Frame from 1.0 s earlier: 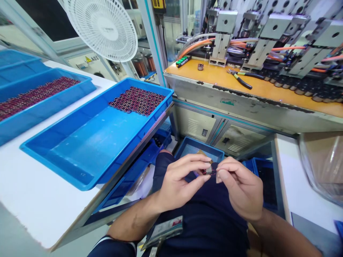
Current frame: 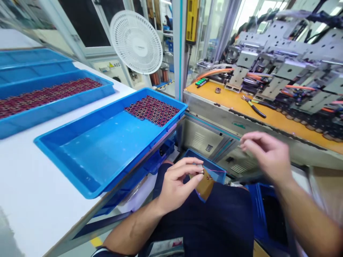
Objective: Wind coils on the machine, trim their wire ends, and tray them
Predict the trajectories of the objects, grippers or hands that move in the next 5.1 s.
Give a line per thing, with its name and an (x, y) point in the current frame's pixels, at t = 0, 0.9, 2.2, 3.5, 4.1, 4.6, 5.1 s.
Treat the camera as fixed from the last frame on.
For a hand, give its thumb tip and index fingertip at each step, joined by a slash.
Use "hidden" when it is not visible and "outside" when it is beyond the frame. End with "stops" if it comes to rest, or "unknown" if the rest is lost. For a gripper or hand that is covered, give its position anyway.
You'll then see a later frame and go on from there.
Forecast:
small copper-wound stator coil: (202, 171) (180, 165) (205, 183) (206, 186) (206, 187) (207, 187) (201, 186)
wire cutters with green and black handles: (253, 105) (251, 108) (222, 205) (226, 211) (225, 210) (226, 207) (274, 118)
left hand: (201, 177)/(205, 173) (182, 171)/(183, 162) (208, 190)/(211, 184) (203, 194)/(201, 187) (203, 194)/(201, 188) (205, 195)/(203, 189) (198, 190)/(197, 171)
right hand: (242, 141)/(242, 142) (246, 116)/(254, 112) (222, 223)/(216, 194) (234, 238)/(222, 203) (232, 237)/(218, 204) (228, 226)/(217, 198) (269, 129)/(274, 111)

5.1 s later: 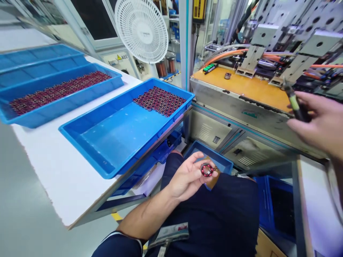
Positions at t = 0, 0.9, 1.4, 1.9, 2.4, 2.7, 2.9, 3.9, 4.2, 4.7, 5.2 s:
small copper-wound stator coil: (207, 170) (171, 143) (148, 112) hidden hidden hidden hidden hidden hidden hidden hidden
small copper-wound stator coil: (228, 76) (228, 76) (228, 76) (228, 76) (227, 75) (221, 96) (215, 127) (214, 175) (215, 171) (217, 178) (221, 182)
wire cutters with green and black handles: (294, 101) hidden hidden (268, 92) (268, 90) (270, 89) (269, 90) (272, 95) stops
left hand: (204, 173)/(204, 157) (177, 145)/(175, 136) (153, 110)/(151, 108) (155, 104)/(152, 101) (233, 73)/(229, 63) (228, 99)/(221, 83) (221, 134)/(212, 117) (214, 185)/(215, 162) (216, 182)/(214, 157) (217, 187)/(215, 159) (221, 193)/(226, 172)

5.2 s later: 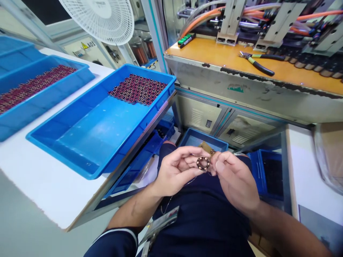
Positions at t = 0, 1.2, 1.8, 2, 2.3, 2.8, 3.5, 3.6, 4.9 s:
small copper-wound stator coil: (203, 163) (207, 171) (203, 172) (204, 171) (206, 173) (206, 175) (205, 177) (203, 177) (212, 175)
left hand: (203, 173)/(203, 152) (207, 184)/(210, 165) (207, 185)/(210, 165) (209, 183)/(211, 165) (209, 186)/(211, 169) (209, 190)/(209, 169) (208, 197)/(208, 172) (204, 197)/(207, 173) (209, 189)/(212, 171)
right hand: (217, 163)/(217, 171) (220, 159)/(224, 166) (206, 158)/(211, 165) (214, 160)/(218, 168) (212, 168)/(213, 176) (214, 169)/(216, 179) (221, 185)/(222, 189) (226, 177)/(221, 173) (222, 179)/(218, 182)

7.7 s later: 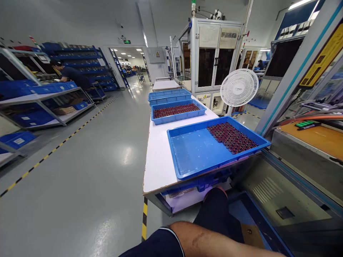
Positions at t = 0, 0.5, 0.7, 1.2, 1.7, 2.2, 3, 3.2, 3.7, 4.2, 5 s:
small copper-wound stator coil: hidden hidden hidden outside outside outside outside outside outside outside (286, 217)

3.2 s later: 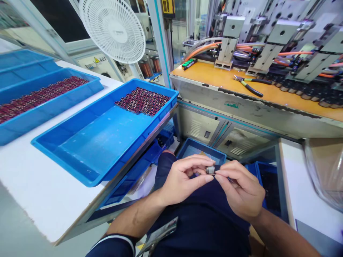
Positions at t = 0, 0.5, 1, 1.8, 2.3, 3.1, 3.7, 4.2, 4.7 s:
small copper-wound stator coil: (210, 170) (206, 167) (203, 165) (175, 147) (190, 155) (197, 162) (196, 160) (194, 162) (193, 162)
wire cutters with green and black handles: (247, 84) (247, 84) (247, 84) (246, 86) (219, 177) (215, 186) (220, 182) (218, 188) (213, 185)
left hand: (212, 179)/(215, 166) (207, 173)/(216, 167) (202, 174)/(209, 171) (177, 155)/(179, 150) (191, 163)/(195, 158) (198, 171)/(202, 165) (197, 171)/(196, 164) (194, 170)/(186, 159) (192, 171)/(186, 160)
right hand: (216, 174)/(214, 175) (235, 176)/(229, 169) (210, 169)/(216, 181) (241, 98)/(251, 91) (217, 188)/(213, 169) (217, 200)/(209, 174) (222, 196)/(214, 171) (226, 211)/(212, 177) (219, 205)/(207, 175)

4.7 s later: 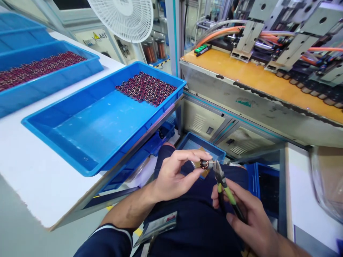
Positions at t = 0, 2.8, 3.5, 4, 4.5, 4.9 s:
small copper-wound stator coil: (206, 164) (137, 100) hidden hidden hidden hidden
wire cutters with green and black handles: (224, 189) hidden hidden hidden (231, 61) (246, 58)
left hand: (203, 173)/(201, 162) (139, 104)/(138, 97) (144, 101)/(146, 95) (160, 96)/(158, 89) (168, 91)/(167, 85) (175, 84)/(174, 77)

